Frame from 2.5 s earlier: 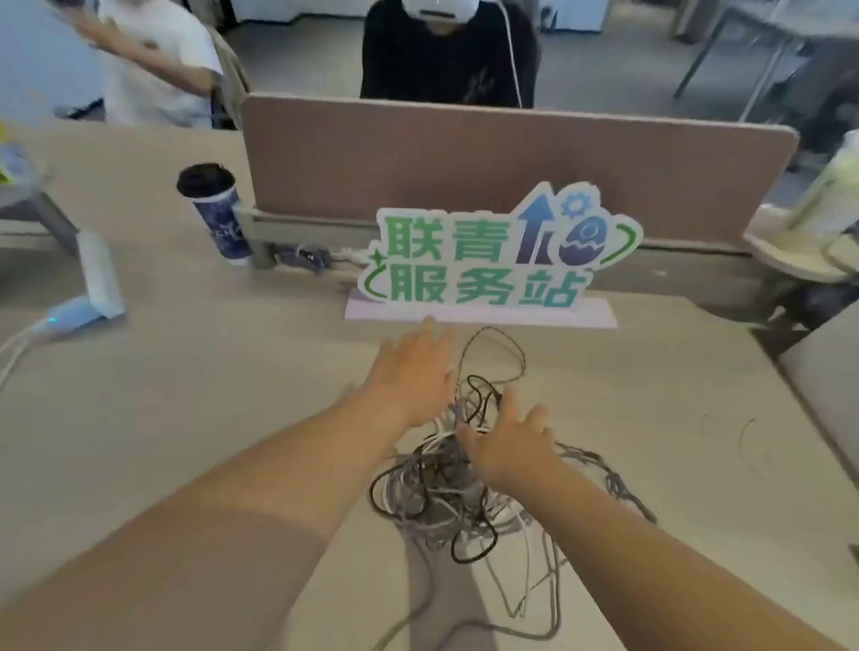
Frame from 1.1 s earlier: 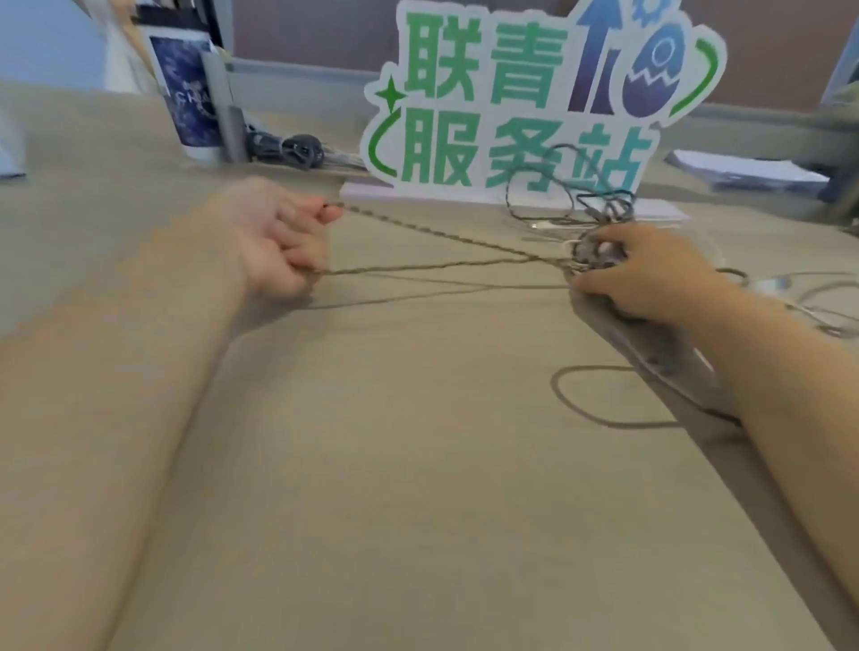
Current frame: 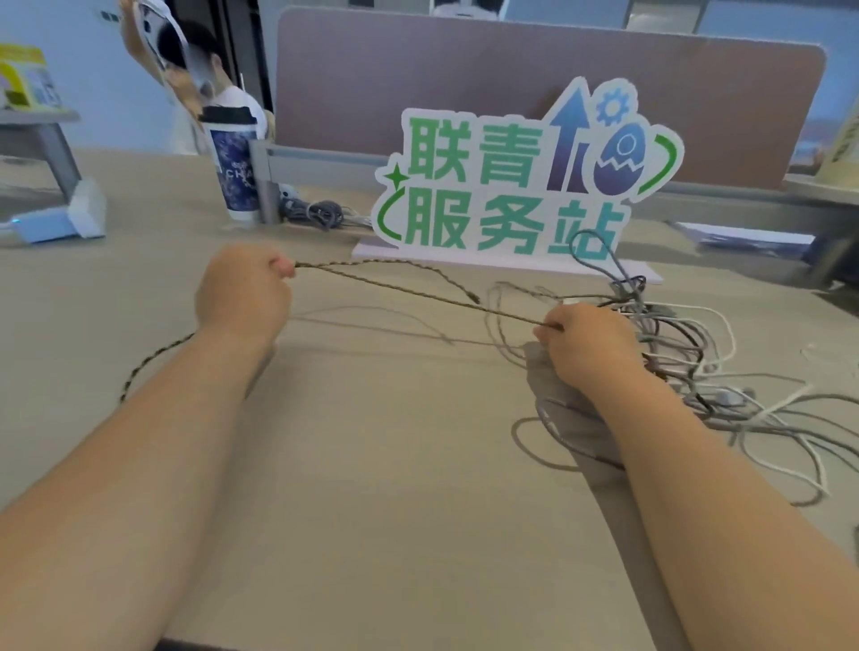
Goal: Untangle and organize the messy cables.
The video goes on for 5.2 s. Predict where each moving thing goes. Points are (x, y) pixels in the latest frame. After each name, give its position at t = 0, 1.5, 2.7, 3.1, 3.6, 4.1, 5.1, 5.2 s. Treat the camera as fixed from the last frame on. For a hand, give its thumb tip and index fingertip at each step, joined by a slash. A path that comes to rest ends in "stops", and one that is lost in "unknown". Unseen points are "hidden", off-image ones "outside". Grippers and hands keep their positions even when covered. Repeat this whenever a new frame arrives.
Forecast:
black and yellow braided cable: (362, 279) (290, 323) (322, 313) (265, 320) (277, 309) (256, 374) (385, 436) (383, 447)
tangle of grey, black and white cables: (660, 352) (621, 348) (578, 346) (615, 343) (656, 392) stops
left hand: (275, 267)/(291, 270) (471, 294)/(459, 327) (473, 309)/(479, 336) (365, 229)/(377, 266) (525, 332)/(516, 347) (503, 316)/(517, 304) (477, 240)/(517, 287) (503, 258)/(524, 330)
right hand: (538, 318)/(538, 332) (505, 338)/(502, 334) (532, 358)/(526, 338) (601, 345)/(575, 320) (534, 281)/(514, 292) (508, 308)/(506, 329) (516, 268)/(509, 309) (499, 282)/(493, 321)

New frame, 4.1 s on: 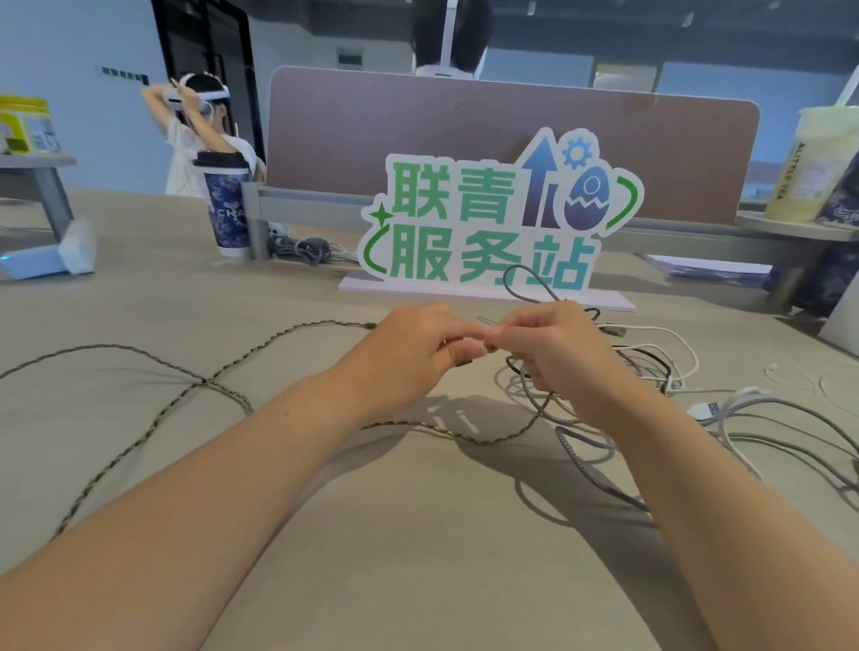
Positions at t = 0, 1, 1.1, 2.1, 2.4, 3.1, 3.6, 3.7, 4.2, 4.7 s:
black and yellow braided cable: (242, 400) (369, 459) (367, 470) (372, 460) (384, 448) (393, 467) (404, 346) (393, 322) (449, 392) (350, 288)
left hand: (480, 339)/(494, 328) (454, 269)/(493, 312) (478, 285)/(500, 352) (352, 247)/(367, 273) (498, 314)/(497, 390) (357, 264)/(376, 295) (403, 272)/(441, 310) (370, 258)/(421, 274) (494, 308)/(492, 392) (307, 236)/(355, 237)
right hand: (485, 331)/(484, 352) (491, 294)/(486, 332) (475, 306)/(471, 344) (498, 338)/(508, 346) (488, 305)/(490, 322) (492, 318)/(496, 336) (494, 307)/(496, 345) (489, 322)/(495, 363) (468, 322)/(474, 334) (503, 324)/(516, 354)

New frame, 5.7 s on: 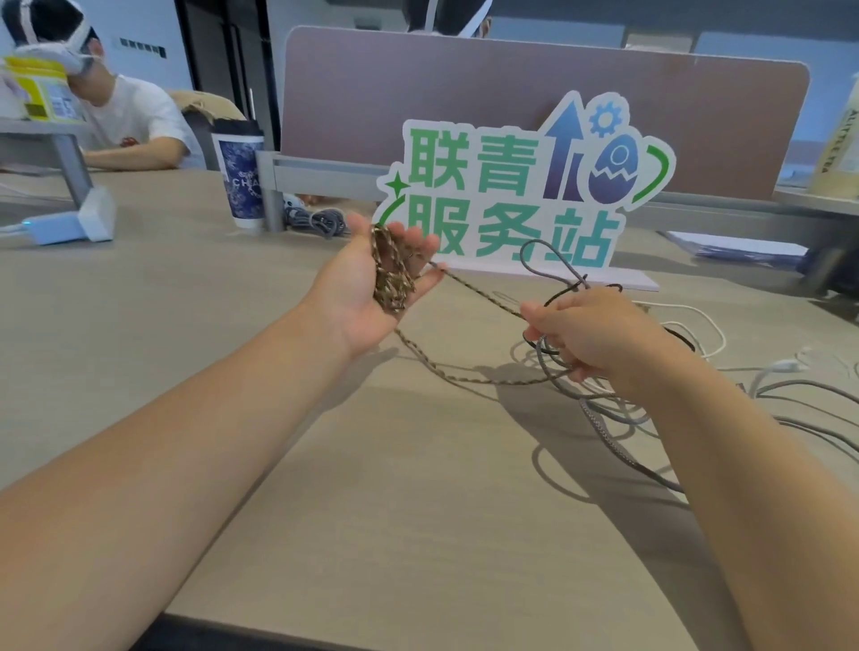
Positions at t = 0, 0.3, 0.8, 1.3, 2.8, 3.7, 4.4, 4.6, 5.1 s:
black and yellow braided cable: (392, 279) (418, 338) (383, 282) (399, 340) (433, 315) (449, 324) (464, 335) (468, 336) (556, 271)
left hand: (357, 209)/(406, 227) (442, 231)/(446, 293) (372, 201)/(414, 244) (428, 234)/(434, 293) (447, 238)/(476, 275) (449, 226)/(502, 287) (500, 271)/(510, 337) (505, 327)/(492, 359) (579, 274)/(574, 302)
right hand: (517, 298)/(522, 337) (484, 303)/(490, 314) (540, 255)/(542, 288) (486, 297)/(491, 308) (508, 270)/(508, 314) (440, 310)/(458, 294) (478, 295)/(469, 301) (475, 300)/(477, 307) (554, 236)/(554, 242)

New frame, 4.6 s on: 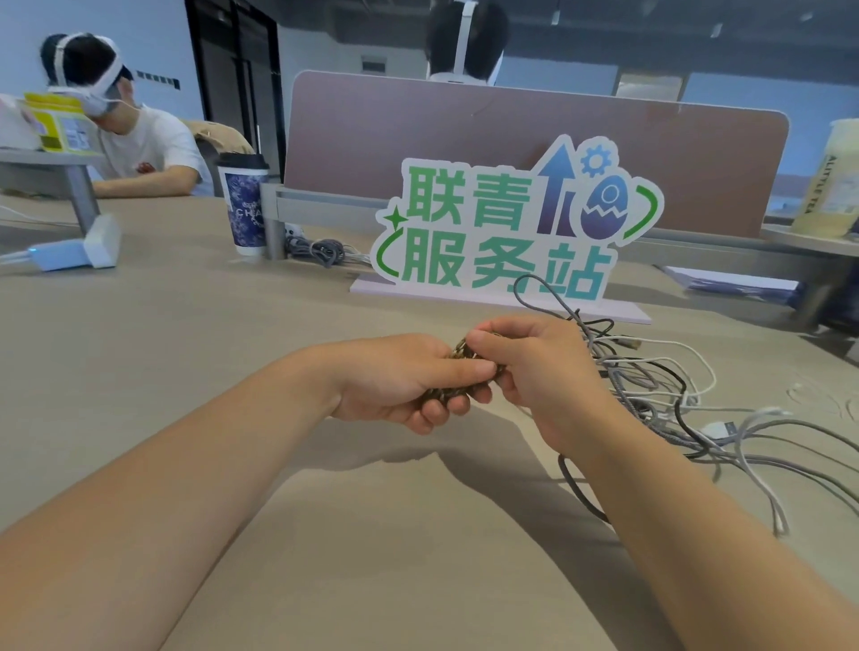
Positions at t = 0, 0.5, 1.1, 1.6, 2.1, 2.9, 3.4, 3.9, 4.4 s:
black and yellow braided cable: (459, 373) (546, 311) (808, 384) (820, 389) (792, 366) (831, 292) (498, 285) (369, 288) (400, 312)
white cable tie: hidden hidden outside outside outside outside (539, 342) (494, 334) (448, 326)
left hand: (495, 366)/(483, 397) (569, 314)/(563, 342) (832, 393)/(799, 424) (840, 389)/(803, 424) (810, 370)/(812, 405) (854, 295)/(852, 331) (510, 291)/(515, 325) (379, 291)/(395, 321) (413, 316)/(415, 339)
right hand: (467, 338)/(469, 345) (544, 277)/(544, 282) outside outside (795, 382)/(791, 360) outside (558, 323)/(517, 304) (434, 356)/(420, 341) (487, 314)/(476, 304)

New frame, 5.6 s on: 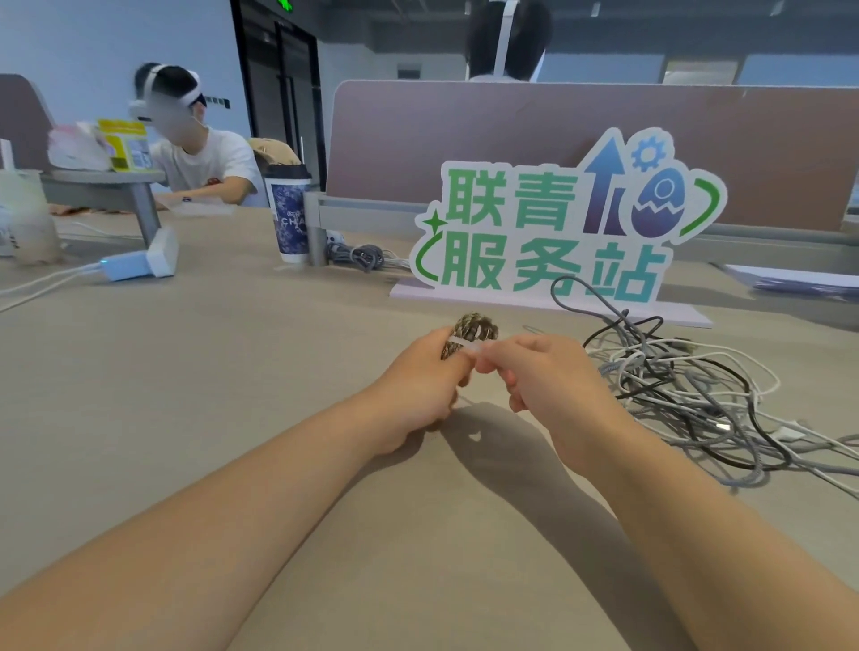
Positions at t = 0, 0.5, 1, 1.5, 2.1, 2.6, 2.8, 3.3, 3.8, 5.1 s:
black and yellow braided cable: (470, 336) (454, 325) (455, 317) (457, 321) (464, 332) (446, 311) (423, 281) (434, 309) (451, 314) (391, 350)
white cable tie: (467, 344) (479, 328) (483, 314) (482, 316) (490, 339) (478, 324) (475, 315) (489, 311) (490, 317) (371, 303)
left hand: (474, 342)/(479, 357) (468, 314)/(465, 334) (466, 305)/(473, 328) (465, 306)/(476, 329) (479, 328)/(484, 348) (438, 283)/(455, 307) (416, 262)/(421, 289) (431, 278)/(481, 296) (454, 281)/(510, 295) (382, 349)/(389, 334)
right hand: (479, 341)/(478, 374) (493, 321)/(488, 335) (507, 309)/(499, 319) (505, 310)/(496, 317) (475, 342)/(476, 341) (520, 336)/(512, 354) (550, 338)/(545, 349) (559, 314)/(551, 325) (531, 315)/(506, 335) (397, 350)/(385, 332)

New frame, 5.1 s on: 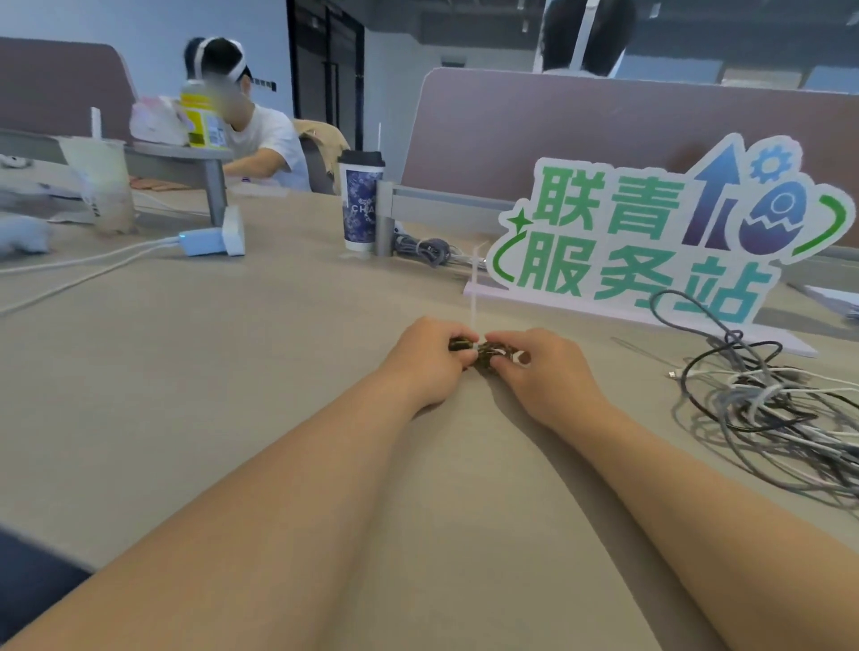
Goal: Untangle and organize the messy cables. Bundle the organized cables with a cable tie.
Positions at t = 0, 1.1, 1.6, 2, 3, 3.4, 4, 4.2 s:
black and yellow braided cable: (485, 353) (518, 327) stops
tangle of grey, black and white cables: (772, 409) (772, 409) outside outside outside outside outside outside
white cable tie: (475, 302) (505, 274) stops
white charging cable: hidden hidden outside outside (558, 352) (618, 391) (564, 318) (567, 325)
left hand: (474, 351)/(479, 335) (419, 302)/(434, 291) (480, 357)/(484, 358) (595, 362)/(608, 363) (456, 309)/(471, 312) (656, 384)/(639, 399) (512, 277)/(498, 303) (493, 301)/(481, 339)
right hand: (495, 353)/(481, 334) (646, 382)/(629, 382) (720, 409)/(707, 404) (666, 376)/(648, 365) (683, 382)/(678, 406) (652, 395)/(647, 411) (705, 374)/(716, 390) (697, 376)/(718, 411)

